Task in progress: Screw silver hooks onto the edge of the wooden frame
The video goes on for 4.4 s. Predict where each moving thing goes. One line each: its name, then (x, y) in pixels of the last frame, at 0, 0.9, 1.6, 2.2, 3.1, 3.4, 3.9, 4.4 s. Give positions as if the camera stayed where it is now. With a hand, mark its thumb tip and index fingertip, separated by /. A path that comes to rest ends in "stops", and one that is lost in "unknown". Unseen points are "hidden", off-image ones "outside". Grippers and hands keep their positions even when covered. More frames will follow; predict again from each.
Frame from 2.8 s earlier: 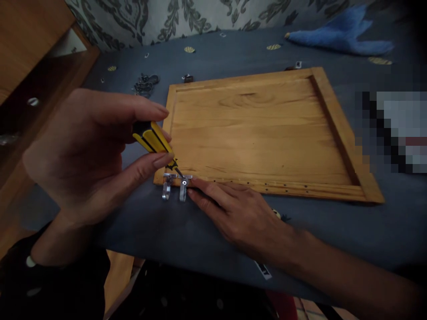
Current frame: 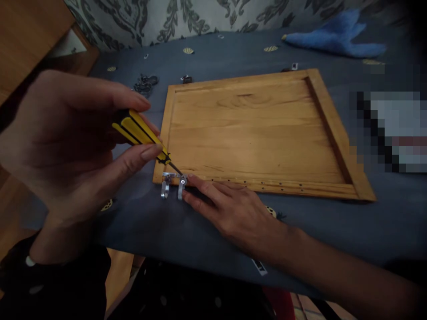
yellow and black screwdriver: hidden (142, 140) hidden (151, 142) (192, 141) (195, 139) stops
right hand: (200, 202)/(184, 194) (216, 186)/(194, 167) (204, 202)/(187, 193) (197, 203)/(184, 198) (238, 163)/(214, 161) (235, 160)/(214, 159) (232, 160)/(212, 160) (229, 162)/(211, 162)

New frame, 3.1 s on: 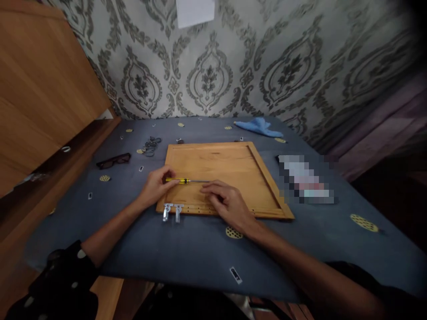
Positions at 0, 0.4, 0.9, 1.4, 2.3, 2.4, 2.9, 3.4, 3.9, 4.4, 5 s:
silver metal hook: hidden hidden hidden hidden hidden hidden (169, 163) (177, 179) (183, 184) (194, 186) (195, 208)
left hand: (178, 178)/(177, 172) (170, 169)/(169, 163) (142, 150)/(139, 145) (143, 154)/(140, 149) unknown
right hand: (212, 195)/(199, 194) (210, 193)/(199, 192) (208, 193)/(197, 193) (207, 194)/(197, 195) (190, 226)/(171, 226) (176, 287)/(154, 282) unknown

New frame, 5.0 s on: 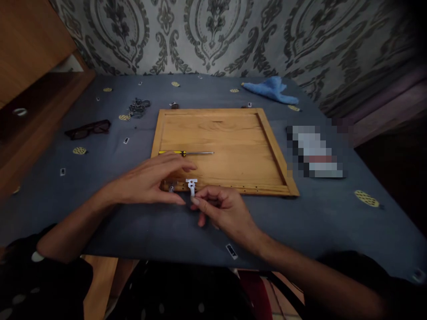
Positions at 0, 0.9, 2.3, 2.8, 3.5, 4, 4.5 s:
silver metal hook: (192, 187) (185, 191) stops
left hand: (185, 202)/(195, 171) (188, 205)/(198, 174) (184, 199)/(198, 165) (179, 200)/(193, 162) stops
right hand: (189, 198)/(192, 206) (186, 200)/(184, 210) (200, 199)/(186, 190) stops

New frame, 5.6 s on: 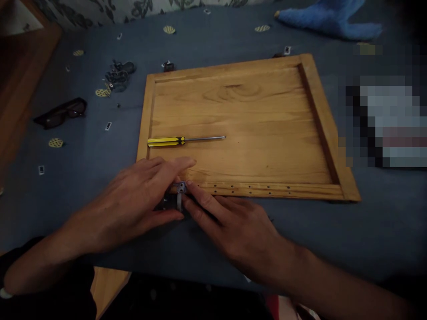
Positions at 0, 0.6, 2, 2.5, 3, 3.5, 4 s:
left hand: (179, 208)/(192, 163) (181, 210)/(190, 166) (139, 142)/(146, 124) (142, 138)/(144, 122) (119, 124)/(128, 113) (93, 108)/(83, 97) (110, 108)/(101, 96)
right hand: (203, 212)/(183, 197) (206, 214)/(186, 196) (212, 211)/(180, 200) (207, 209)/(181, 199) (212, 213)/(181, 201) (216, 214)/(178, 203) (213, 216)/(176, 205)

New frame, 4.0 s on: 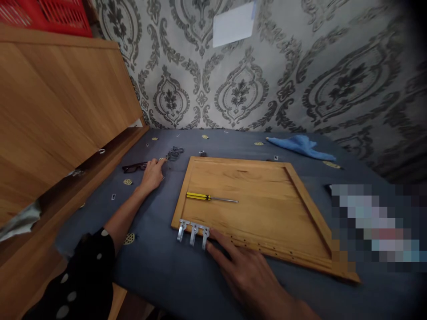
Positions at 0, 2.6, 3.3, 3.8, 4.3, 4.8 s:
left hand: (168, 169)/(165, 162) (169, 170)/(167, 164) (168, 173)/(167, 166) (169, 173)/(168, 166) (169, 176)/(168, 170) (172, 177)/(169, 173)

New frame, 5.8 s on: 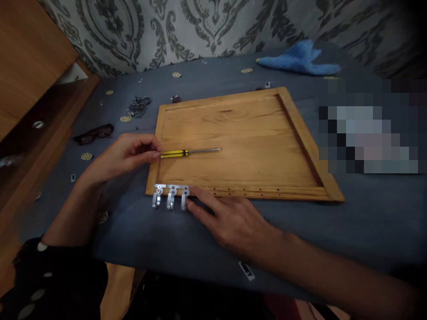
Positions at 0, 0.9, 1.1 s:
left hand: (162, 155)/(160, 156) (188, 181)/(188, 186) (189, 182)/(187, 187)

